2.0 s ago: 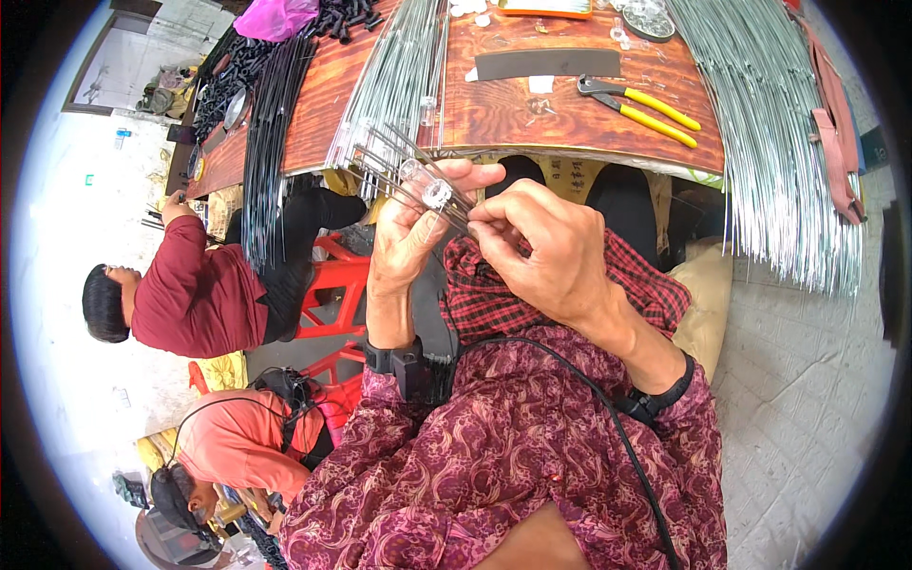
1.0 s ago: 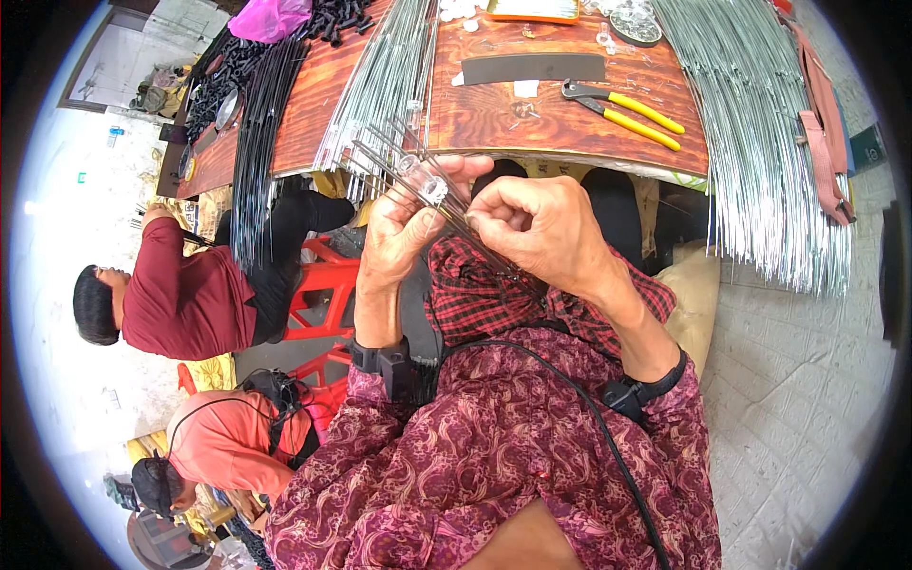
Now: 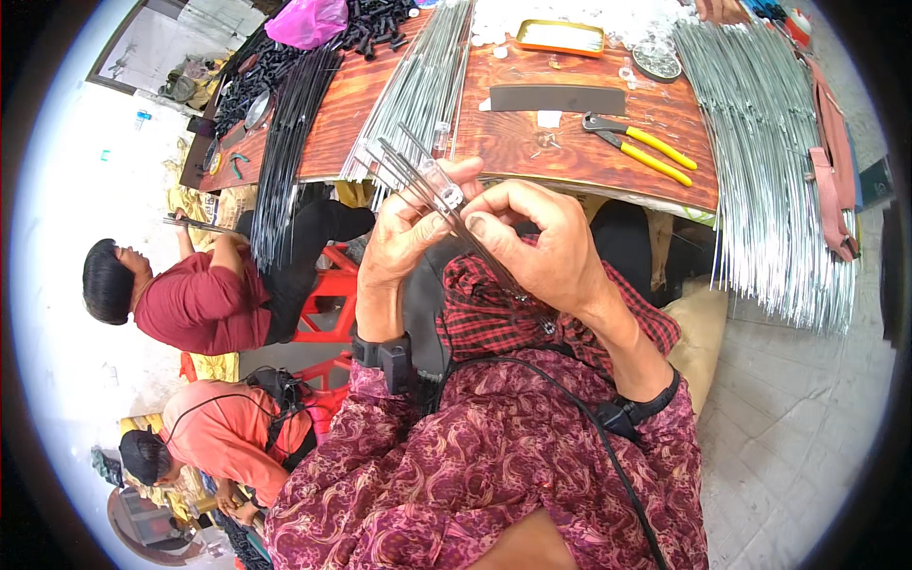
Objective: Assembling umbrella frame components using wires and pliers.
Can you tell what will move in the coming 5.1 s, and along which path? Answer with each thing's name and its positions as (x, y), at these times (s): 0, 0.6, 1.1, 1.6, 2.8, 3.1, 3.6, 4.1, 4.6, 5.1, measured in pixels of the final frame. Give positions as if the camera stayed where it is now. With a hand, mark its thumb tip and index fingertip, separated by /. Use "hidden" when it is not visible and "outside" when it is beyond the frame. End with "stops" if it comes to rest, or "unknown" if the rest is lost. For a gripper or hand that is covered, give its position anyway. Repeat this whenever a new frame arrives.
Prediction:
dark umbrella rib bundle with clear plastic runner: (453, 218) (481, 220) (484, 219) (484, 217) (488, 219) (483, 216) (496, 214) (495, 218) (500, 219) (524, 211)
left hand: (448, 222)/(464, 167) (467, 221)/(479, 169) (474, 220)/(483, 173) (471, 219)/(485, 174) (481, 213)/(489, 168) (477, 214)/(484, 171) (495, 206)/(492, 167) (497, 207)/(493, 171) (499, 202)/(495, 159) (513, 192)/(520, 137)
right hand: (477, 226)/(483, 216) (503, 225)/(512, 217) (506, 231)/(520, 225) (507, 229)/(519, 225) (509, 219)/(518, 220) (506, 221)/(521, 218) (519, 217)/(526, 203) (515, 219)/(514, 203) (515, 220)/(515, 203) (529, 204)/(536, 190)

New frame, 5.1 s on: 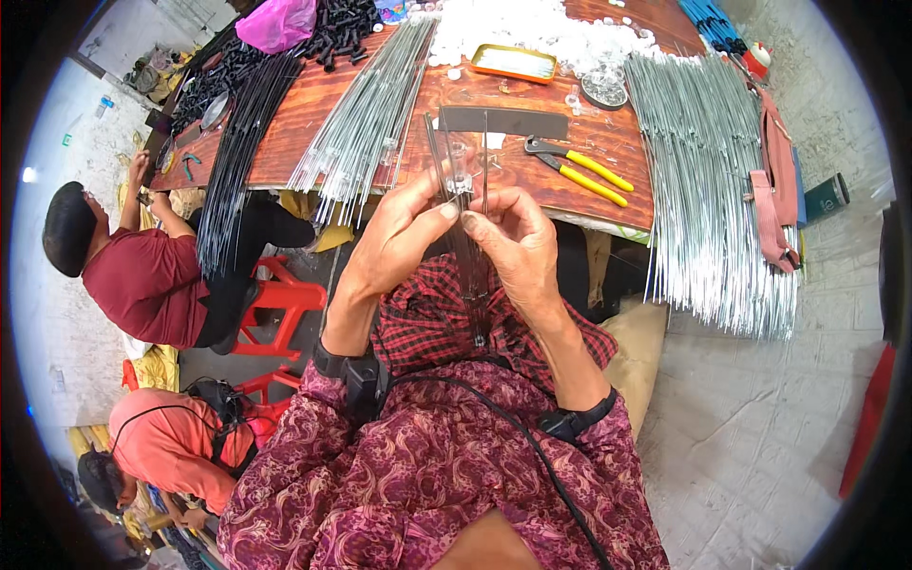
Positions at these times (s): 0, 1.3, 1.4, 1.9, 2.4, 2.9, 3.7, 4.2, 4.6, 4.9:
dark umbrella rib bundle with clear plastic runner: (463, 225) (448, 224) (451, 223) (439, 202) (438, 232) (415, 190) (429, 186) (436, 189) (439, 189) (426, 196)
left hand: (454, 207)/(465, 156) (444, 197)/(452, 166) (447, 196)/(454, 167) (417, 132)/(433, 108) (400, 92)/(422, 81) (408, 146)/(424, 134) (439, 167)/(443, 136) (445, 171)/(450, 144) (443, 168)/(437, 136) (437, 170)/(442, 130)
right hand: (468, 219)/(476, 206) (463, 216)/(469, 198) (465, 214)/(470, 198) (446, 160)/(441, 161) (432, 126)/(430, 138) (425, 165)/(432, 170) (444, 178)/(456, 155) (476, 158)/(460, 168) (469, 176)/(471, 172) (575, 181)/(587, 167)

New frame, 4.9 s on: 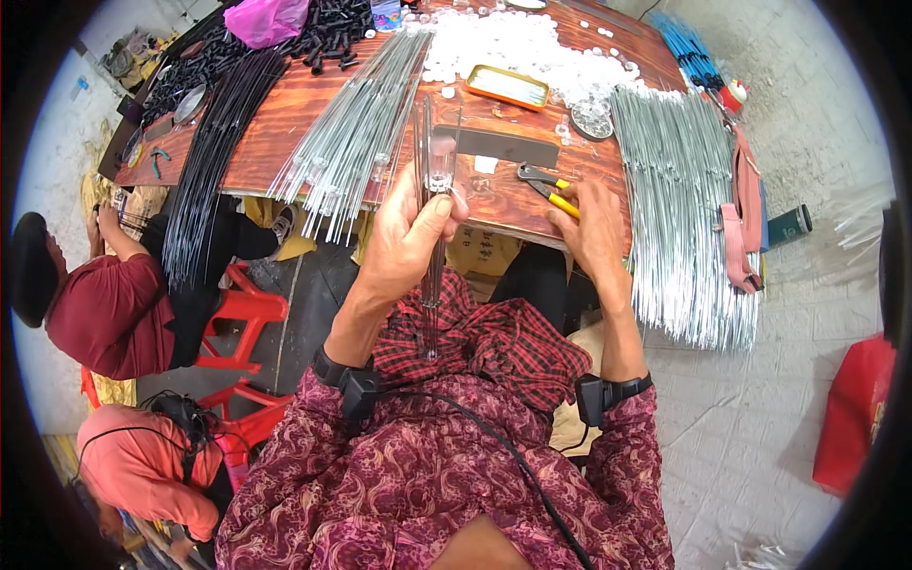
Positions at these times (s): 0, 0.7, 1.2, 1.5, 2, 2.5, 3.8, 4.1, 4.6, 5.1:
dark umbrella rib bundle with clear plastic runner: (435, 221) (437, 230) (441, 231) (446, 234) (442, 233) (449, 239) (451, 240) (454, 240) (455, 243) (448, 238)
yellow-handled pliers: (559, 192) (515, 257) (516, 257) (526, 261) (529, 255) (534, 258) (552, 247) (553, 245) (528, 278) (483, 272)
left hand: (452, 197)/(451, 154) (444, 201)/(470, 168) (449, 204)/(469, 172) (459, 210)/(477, 172) (453, 206)/(471, 169) (459, 213)/(472, 182) (475, 219)/(480, 191) (481, 220)/(484, 189) (481, 237)/(499, 202) (465, 222)/(483, 200)
right hand: (561, 208)/(574, 196) (518, 271)/(527, 289) (518, 269)/(524, 289) (527, 277)/(530, 290) (532, 276)/(555, 268) (535, 278)/(566, 275) (555, 269)/(554, 257) (550, 263)/(567, 254) (542, 265)/(544, 314) (493, 266)/(474, 303)

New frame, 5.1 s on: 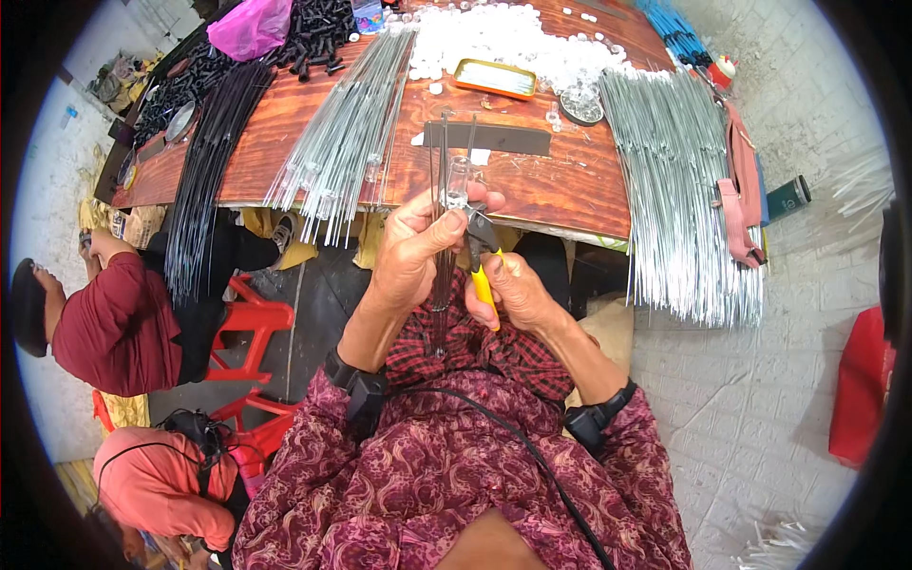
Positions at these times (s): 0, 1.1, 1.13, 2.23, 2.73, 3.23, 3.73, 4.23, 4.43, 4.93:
yellow-handled pliers: (483, 264) (523, 225) (523, 225) (518, 249) (516, 255) (524, 257) (515, 260) (527, 261) (532, 256) (521, 265)
left hand: (462, 215)/(479, 192) (448, 203)/(461, 181) (449, 203)/(461, 180) (443, 203)/(459, 180) (442, 208)/(461, 184) (441, 214)/(461, 189) (449, 212)/(470, 187) (458, 219)/(480, 192) (459, 216)/(481, 189) (447, 217)/(476, 190)
right hand: (493, 257)/(477, 297) (550, 246)/(533, 219) (550, 246)/(533, 219) (548, 254)/(550, 272) (550, 243)/(534, 310) (544, 278)/(528, 313) (558, 266)/(529, 327) (544, 307)/(529, 284) (550, 288)/(525, 260) (535, 291)/(507, 292)

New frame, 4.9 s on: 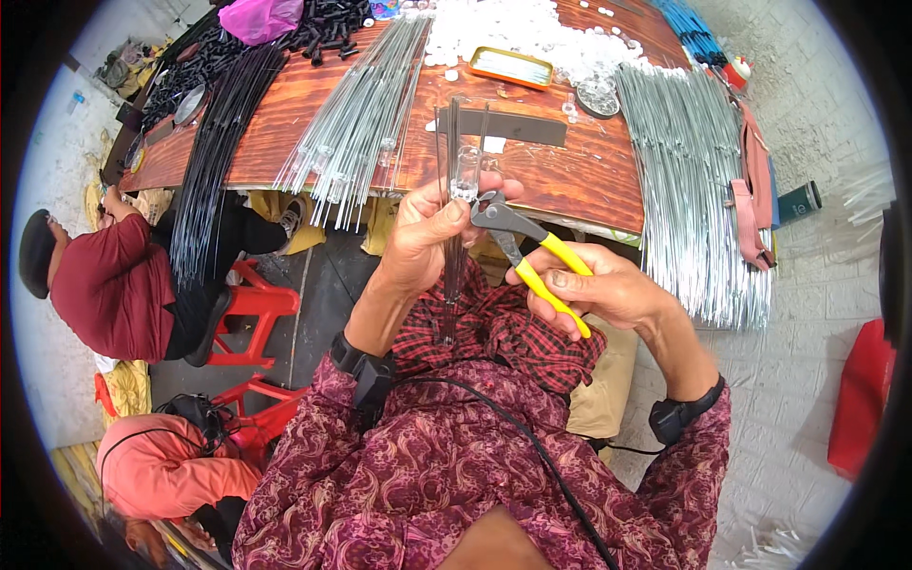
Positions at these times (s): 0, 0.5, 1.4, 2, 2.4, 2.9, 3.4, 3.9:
dark umbrella rib bundle with clear plastic runner: (456, 222) (438, 212) (471, 203) (470, 191) (455, 172) (453, 176) (451, 194) (467, 197)
yellow-handled pliers: (534, 254) (516, 246) (563, 225) (621, 98) (609, 94) (608, 84) (629, 78) (637, 105)
left hand: (461, 201)/(490, 176) (431, 183)/(468, 159) (457, 172)/(495, 153) (465, 189)/(490, 164) (451, 170)/(479, 148) (453, 170)/(482, 151) (455, 174)/(477, 158) (466, 172)/(492, 161)
right hand: (548, 280)/(520, 281) (523, 257)/(504, 285) (569, 240)/(563, 249) (623, 113)/(627, 107) (617, 106)/(622, 102) (618, 97)/(622, 92) (620, 95)/(623, 93) (611, 114)/(607, 108)

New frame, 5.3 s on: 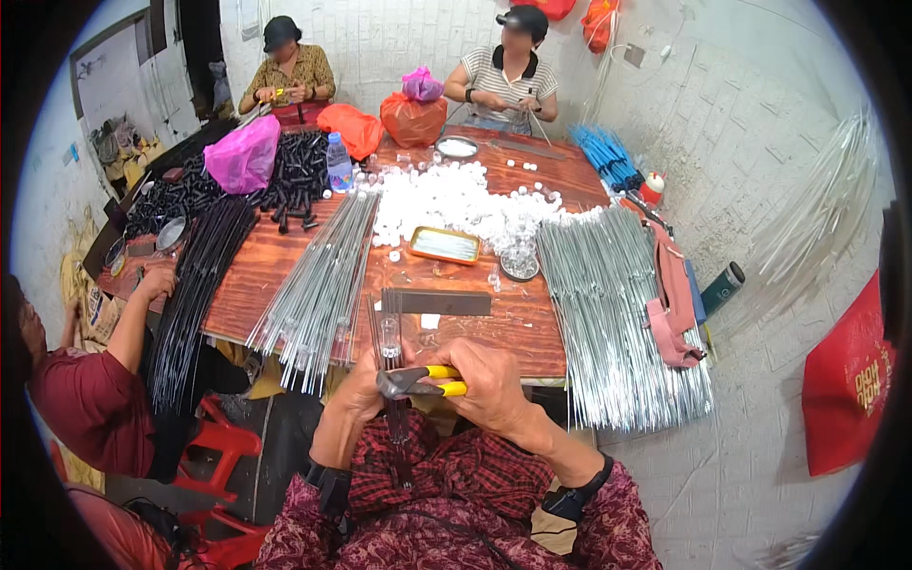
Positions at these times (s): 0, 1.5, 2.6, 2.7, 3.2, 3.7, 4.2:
dark umbrella rib bundle with clear plastic runner: (393, 385) (401, 373) (402, 368) (401, 369) (411, 369) stops
yellow-handled pliers: (430, 380) (458, 327) (472, 372) (472, 372) (477, 370) (481, 363) (483, 360)
left hand: (417, 373)/(409, 355) (415, 360)/(421, 330) (407, 346)/(422, 318) (409, 347)/(424, 321) (421, 350)/(432, 334) stops
right hand: (434, 377)/(445, 367) (430, 344)/(423, 353) (456, 380)/(473, 400) (456, 380)/(474, 400) (462, 382)/(482, 395) (471, 376)/(474, 384) (476, 374)/(490, 386)

